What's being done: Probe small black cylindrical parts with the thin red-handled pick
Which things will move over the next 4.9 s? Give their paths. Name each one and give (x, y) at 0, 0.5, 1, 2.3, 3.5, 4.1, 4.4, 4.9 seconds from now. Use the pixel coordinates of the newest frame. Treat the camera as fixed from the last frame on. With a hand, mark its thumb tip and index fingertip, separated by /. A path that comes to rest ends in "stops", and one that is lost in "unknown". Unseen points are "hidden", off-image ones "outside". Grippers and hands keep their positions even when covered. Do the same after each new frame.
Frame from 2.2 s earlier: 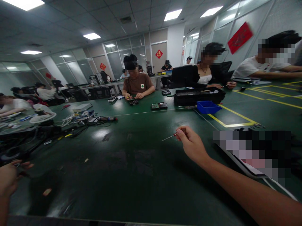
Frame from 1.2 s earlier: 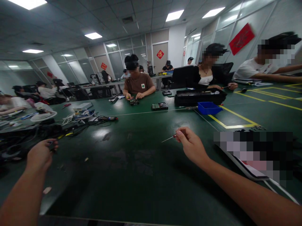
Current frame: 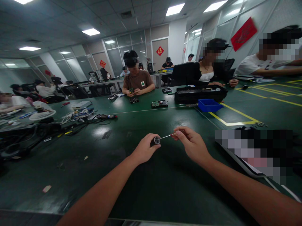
right hand: (176, 131)/(174, 131) (173, 134)/(173, 137) (176, 135)/(170, 136) (174, 130)/(174, 135) (179, 126)/(177, 130) (177, 129)/(175, 131) stops

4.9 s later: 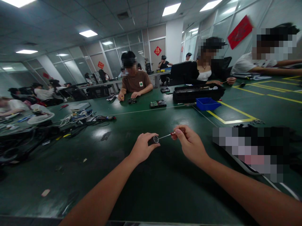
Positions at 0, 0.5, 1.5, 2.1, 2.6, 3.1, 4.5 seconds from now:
black cylindrical part with metal rim: (154, 140) (154, 141) (154, 141) (154, 141) (153, 140) (154, 141) (146, 134)
left hand: (159, 144)/(159, 136) (159, 145)/(159, 136) (159, 146)/(160, 137) (159, 145)/(160, 136) (158, 144)/(159, 135) (159, 145)/(160, 136) (152, 133)/(150, 133)

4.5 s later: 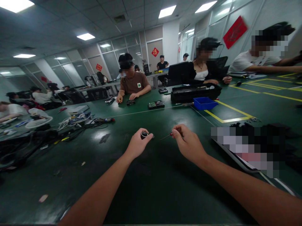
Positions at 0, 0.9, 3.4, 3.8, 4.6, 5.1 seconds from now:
right hand: (174, 130)/(171, 132) (171, 132)/(169, 134) (169, 134)/(168, 136) stops

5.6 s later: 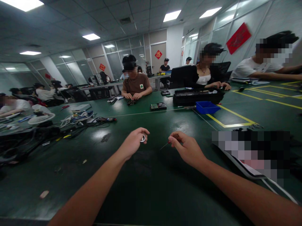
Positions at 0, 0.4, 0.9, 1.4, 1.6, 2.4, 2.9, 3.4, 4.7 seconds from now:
black cylindrical part with metal rim: (143, 138) (156, 145) (154, 144) stops
left hand: (142, 137)/(148, 134) (158, 149)/(162, 141) (156, 147)/(159, 140) (158, 148)/(160, 140) (158, 147)/(160, 140) (157, 148)/(159, 139) stops
right hand: (169, 137)/(169, 140) (173, 135)/(170, 134) (173, 135)/(170, 135) (172, 136)/(171, 139) (173, 137)/(169, 138) (175, 131)/(173, 134) (173, 133)/(170, 136) stops

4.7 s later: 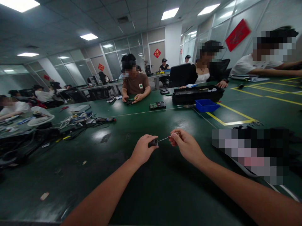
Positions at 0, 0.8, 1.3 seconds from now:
black cylindrical part with metal rim: (154, 143) (154, 143) (145, 135)
small round connector insert: hidden (158, 143) (163, 149)
left hand: (157, 147)/(159, 137) (157, 146)/(158, 137) (153, 134)/(151, 135)

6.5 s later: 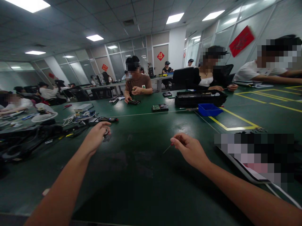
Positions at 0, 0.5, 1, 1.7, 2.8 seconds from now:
thin red-handled pick: (171, 146) (173, 141) (172, 138) (171, 140) (174, 139)
black cylindrical part with metal rim: (106, 132) (156, 142) stops
left hand: (106, 130)/(111, 125) (156, 145)/(160, 139) (159, 146)/(161, 138) stops
right hand: (172, 139)/(171, 142) (177, 135)/(174, 135) (177, 134)/(174, 135) (174, 137)/(174, 139) (178, 133)/(176, 136)

